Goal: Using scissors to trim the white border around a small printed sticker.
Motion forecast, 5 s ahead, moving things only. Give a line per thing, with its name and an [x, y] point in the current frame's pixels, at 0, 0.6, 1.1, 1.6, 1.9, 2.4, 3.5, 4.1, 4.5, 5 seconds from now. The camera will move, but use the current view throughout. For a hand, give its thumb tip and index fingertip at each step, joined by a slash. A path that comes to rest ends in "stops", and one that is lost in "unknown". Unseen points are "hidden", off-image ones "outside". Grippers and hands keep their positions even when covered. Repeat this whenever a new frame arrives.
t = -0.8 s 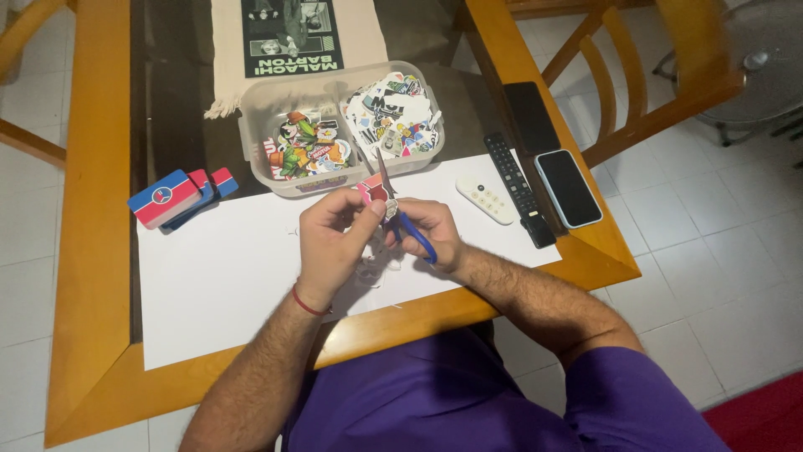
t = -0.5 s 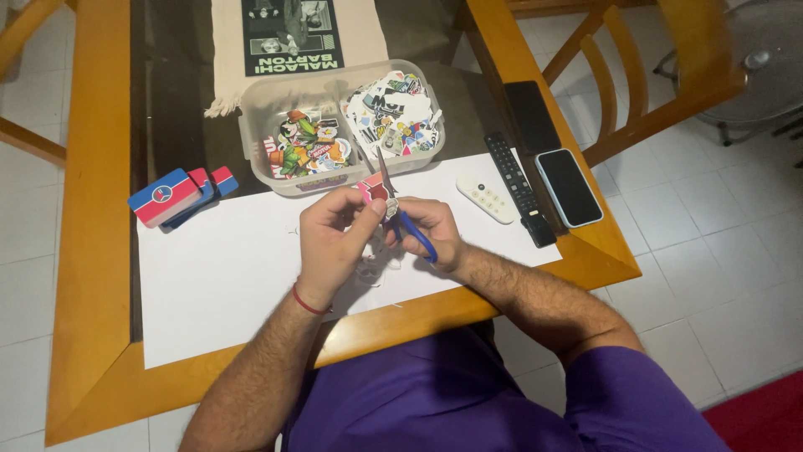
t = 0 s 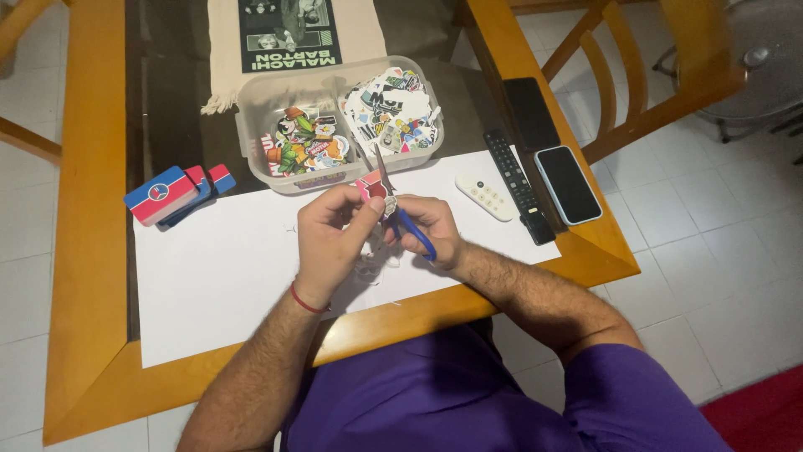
left hand: [381, 199]/[375, 211] [367, 194]/[368, 196] [367, 191]/[368, 182] [370, 191]/[371, 180] [370, 191]/[371, 182] [368, 192]/[373, 186] [370, 190]/[375, 185] [370, 191]/[375, 187] [372, 191]/[377, 190] [378, 193]/[382, 194]

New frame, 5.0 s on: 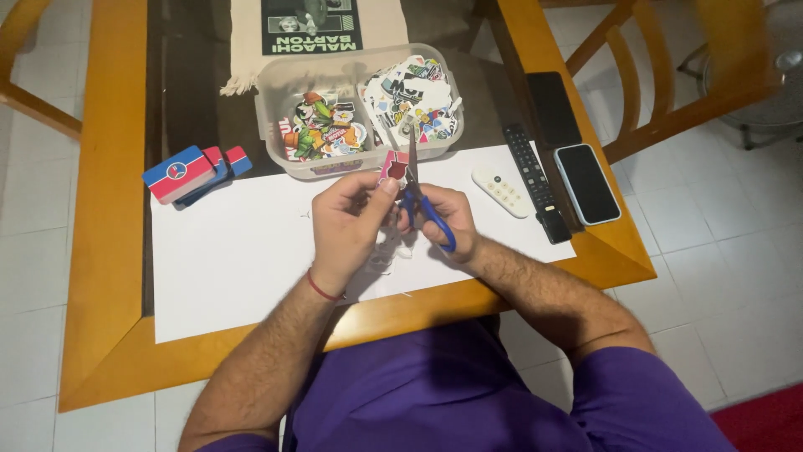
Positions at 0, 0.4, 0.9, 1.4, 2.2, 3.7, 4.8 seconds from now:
small pink and red sticker: [395, 167] [399, 170] [401, 171] [395, 166] [398, 168] [374, 162] [379, 168]
left hand: [394, 180]/[398, 181] [405, 186]/[409, 192] [404, 187]/[409, 194] [391, 181]/[394, 182] [398, 184]/[400, 187] [363, 167]/[364, 168] [372, 171]/[370, 178]
right hand: [418, 228]/[396, 224] [422, 224]/[401, 215] [421, 226]/[397, 214] [420, 226]/[398, 212] [422, 225]/[399, 206] [409, 235]/[388, 208] [416, 230]/[389, 204]

